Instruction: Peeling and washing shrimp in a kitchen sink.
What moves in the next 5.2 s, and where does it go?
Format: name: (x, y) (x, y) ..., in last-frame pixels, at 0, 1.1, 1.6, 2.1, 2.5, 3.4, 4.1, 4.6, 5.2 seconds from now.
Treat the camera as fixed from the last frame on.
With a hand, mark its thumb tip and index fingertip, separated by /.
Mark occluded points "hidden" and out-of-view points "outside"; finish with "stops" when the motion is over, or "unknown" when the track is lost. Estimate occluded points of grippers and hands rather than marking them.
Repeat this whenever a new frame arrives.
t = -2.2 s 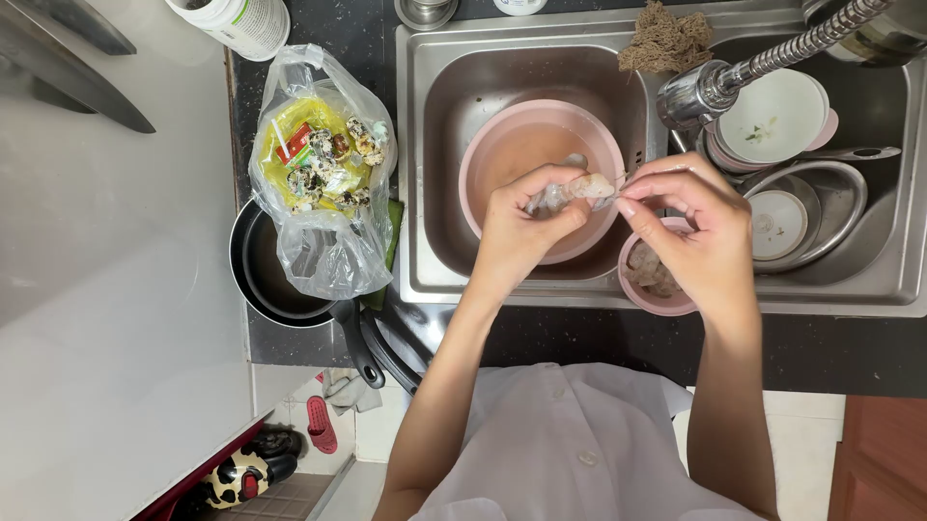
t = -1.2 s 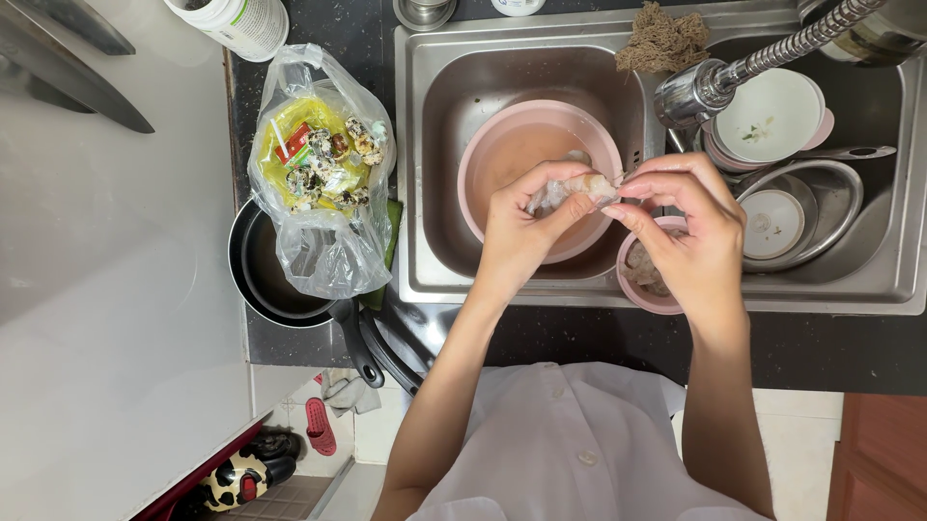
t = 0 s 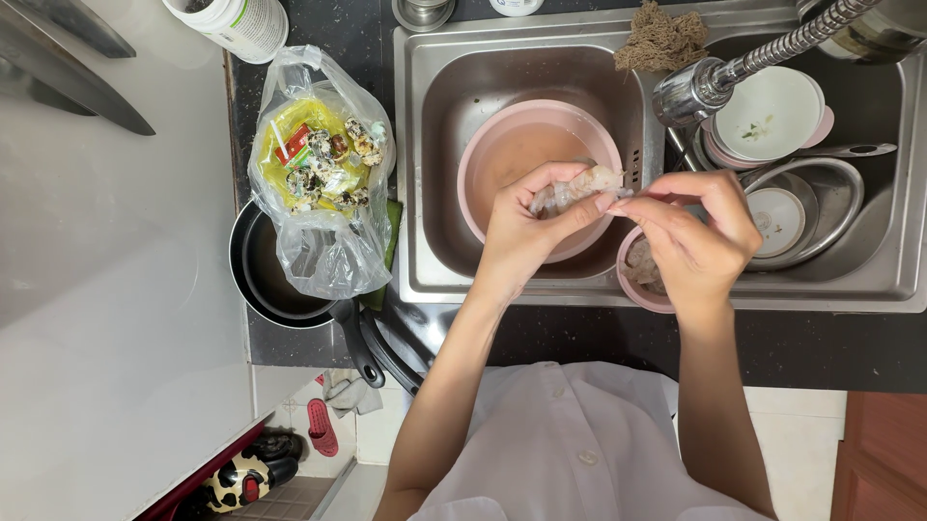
right hand: (623, 201)/(625, 195) (625, 199)/(627, 195) (638, 192)/(642, 189) (630, 196)/(629, 190) (630, 198)/(631, 189) (621, 208)/(627, 199) (633, 197)/(629, 197) (638, 188)/(630, 191) (649, 191)/(632, 195)

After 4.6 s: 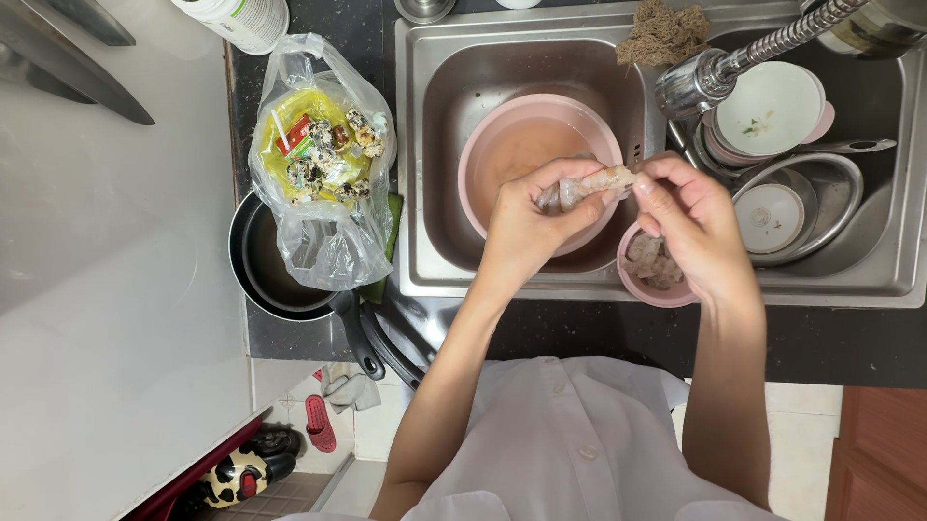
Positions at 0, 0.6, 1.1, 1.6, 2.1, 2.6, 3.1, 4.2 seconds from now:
raw shrimp: (608, 178) (595, 173) (598, 171) (599, 171) (599, 173) (591, 166) (597, 173) (568, 159)
clump of translucent shrimp shells: (558, 195) (546, 193) (548, 192) (545, 193) (546, 193) (541, 189) (545, 193) (525, 185)
left hand: (598, 202)/(599, 171) (599, 197)/(593, 167) (593, 197)/(593, 166) (597, 194)/(595, 167) (597, 195)/(593, 169) (592, 189)/(593, 167) (594, 195)/(592, 170) (573, 184)/(573, 159)
right hand: (640, 181)/(632, 185) (651, 185)/(634, 189) (629, 195)/(624, 184) (609, 208)/(627, 197) (611, 203)/(625, 192) (621, 207)/(639, 196) (621, 202)/(621, 195) (659, 188)/(635, 178)

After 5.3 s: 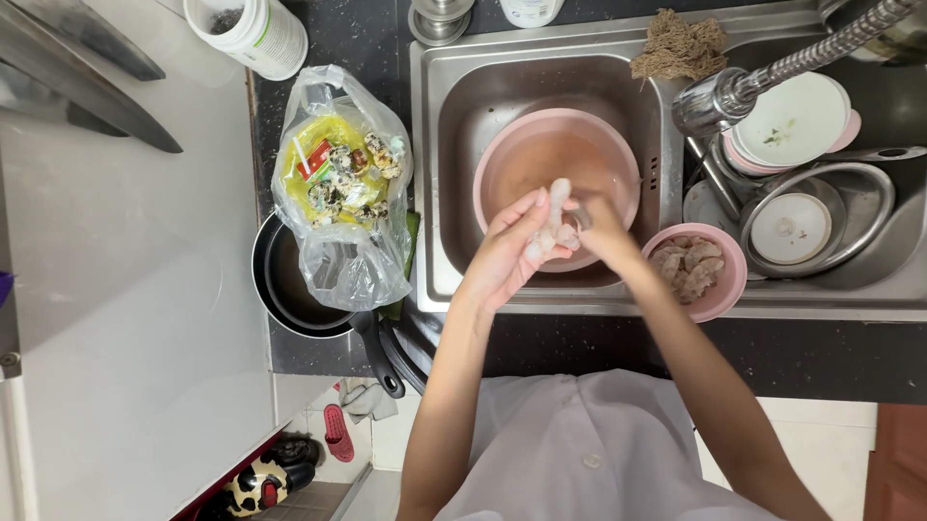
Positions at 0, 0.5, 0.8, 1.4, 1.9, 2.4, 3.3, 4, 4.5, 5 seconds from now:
raw shrimp: (558, 203) (580, 184) (561, 216) (557, 217) (586, 190) (619, 201) (612, 216) (640, 225) (679, 253) (665, 229)
clump of translucent shrimp shells: (537, 247) (542, 246) (507, 230) (489, 239) (517, 237) (537, 235) (564, 229) (573, 228) (569, 218) (595, 243)
left hand: (538, 196)/(567, 196) (555, 196)/(579, 202) (503, 200)/(521, 194) (483, 210)/(498, 204) (516, 204)/(523, 189) (542, 201)/(561, 186) (614, 242)/(595, 195) (602, 233)/(613, 205) (588, 210)/(595, 202) (633, 243)/(642, 242)
right hand: (561, 216)/(557, 197) (584, 177)/(576, 170) (570, 227)/(569, 223) (552, 215)/(557, 213) (595, 184)/(589, 173) (627, 197)/(611, 173) (630, 198)/(617, 195) (668, 199)/(638, 204) (701, 227)/(699, 221) (680, 217)/(684, 201)

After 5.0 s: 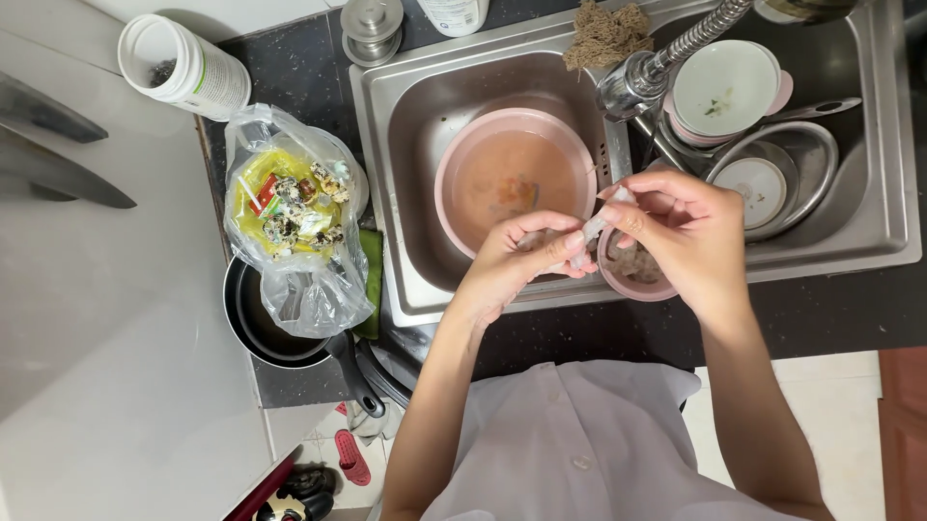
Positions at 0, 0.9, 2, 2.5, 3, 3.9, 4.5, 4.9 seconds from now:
raw shrimp: (601, 220) (596, 221) (603, 213) (560, 197) (527, 218) (517, 212) (620, 220) (658, 229)
clump of translucent shrimp shells: (539, 242) (535, 234) (536, 232) (506, 233) (493, 261) (491, 247) (496, 245) (500, 243)
left hand: (572, 237)/(585, 234) (565, 229)/(576, 215) (570, 226)/(579, 210) (527, 213)/(537, 198) (500, 230)/(511, 217) (503, 209)/(514, 207) (489, 239)/(492, 236) (505, 203)/(505, 189)
right hand: (613, 207)/(614, 191) (584, 267)/(600, 247) (606, 246)/(612, 251) (578, 208)/(581, 195) (527, 195)/(516, 185) (528, 200)/(512, 189) (640, 212)/(626, 207) (667, 235)/(662, 220)

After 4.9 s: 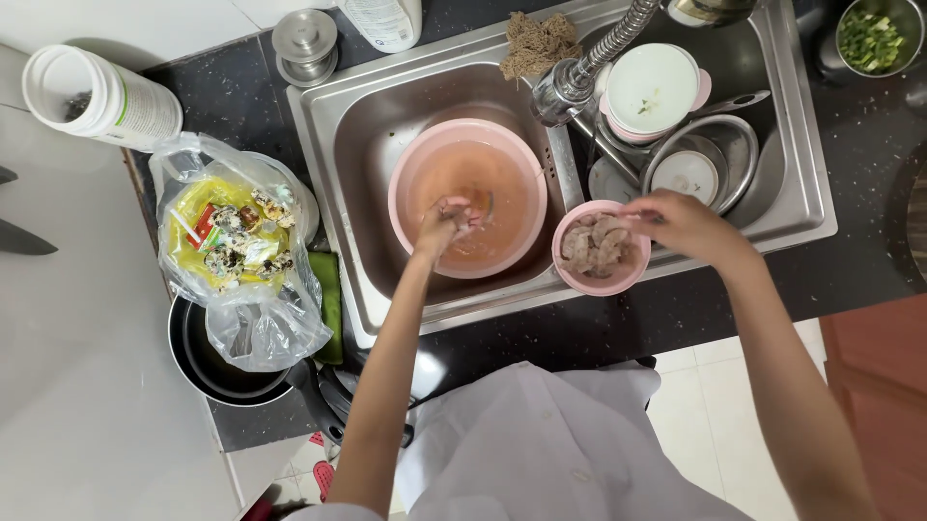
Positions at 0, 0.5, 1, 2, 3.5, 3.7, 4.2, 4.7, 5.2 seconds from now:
raw shrimp: (461, 216) (484, 221) (509, 184) (460, 189) (467, 188) (472, 190) (477, 196) (484, 196) (485, 193)
left hand: (468, 214)/(467, 200) (457, 209)/(487, 197) (441, 204)/(475, 187) (443, 197)/(471, 193) (453, 198)/(473, 182) (454, 200)/(475, 183) (457, 200)/(479, 186) (462, 199)/(487, 187) (465, 202)/(491, 188)
right hand: (623, 232)/(617, 218) (499, 231)/(483, 199) (525, 178)/(507, 169) (500, 200)/(494, 199) (472, 205)/(474, 183) (477, 208)/(474, 190) (481, 210)/(477, 191) (490, 212)/(488, 202) (485, 209)/(489, 188)

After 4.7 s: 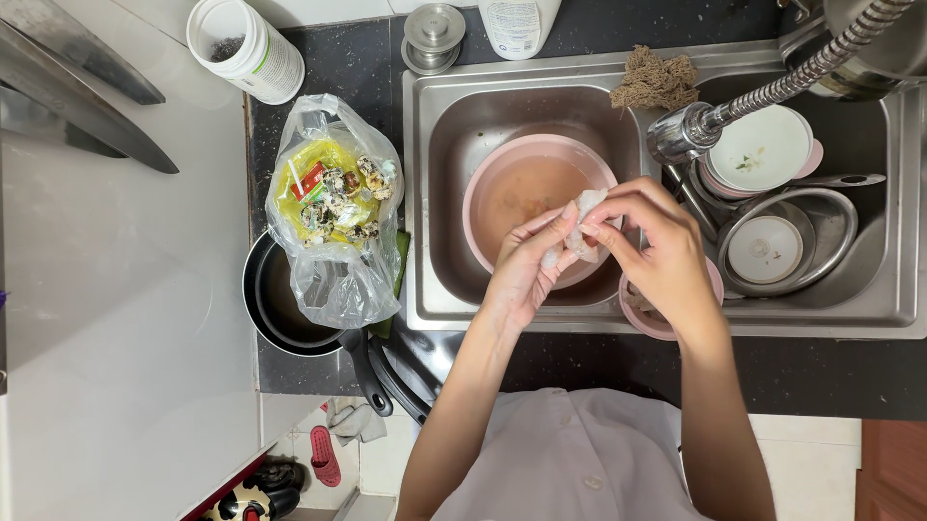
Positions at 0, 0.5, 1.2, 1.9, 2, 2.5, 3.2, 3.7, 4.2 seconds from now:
raw shrimp: (588, 211) (591, 209) (590, 208) (583, 210) (583, 209) (589, 209) (571, 207) (549, 209) (547, 205)
clump of translucent shrimp shells: (550, 259) (554, 261) (553, 262) (549, 265) (549, 263) (553, 262) (543, 262) (525, 257) (525, 252)
left hand: (565, 210)/(589, 204) (567, 213)/(592, 206) (569, 214)/(593, 211) (563, 214)/(581, 213) (562, 214)/(581, 213) (569, 216)/(586, 214) (551, 214)/(568, 213) (533, 218)/(556, 210) (535, 214)/(552, 202)
right hand: (591, 229)/(594, 218) (590, 224)/(602, 205) (607, 196)/(619, 194) (595, 217)/(606, 203) (588, 221)/(600, 201) (598, 209)/(607, 205) (590, 190)/(591, 185) (552, 223)/(557, 222) (556, 213)/(559, 208)

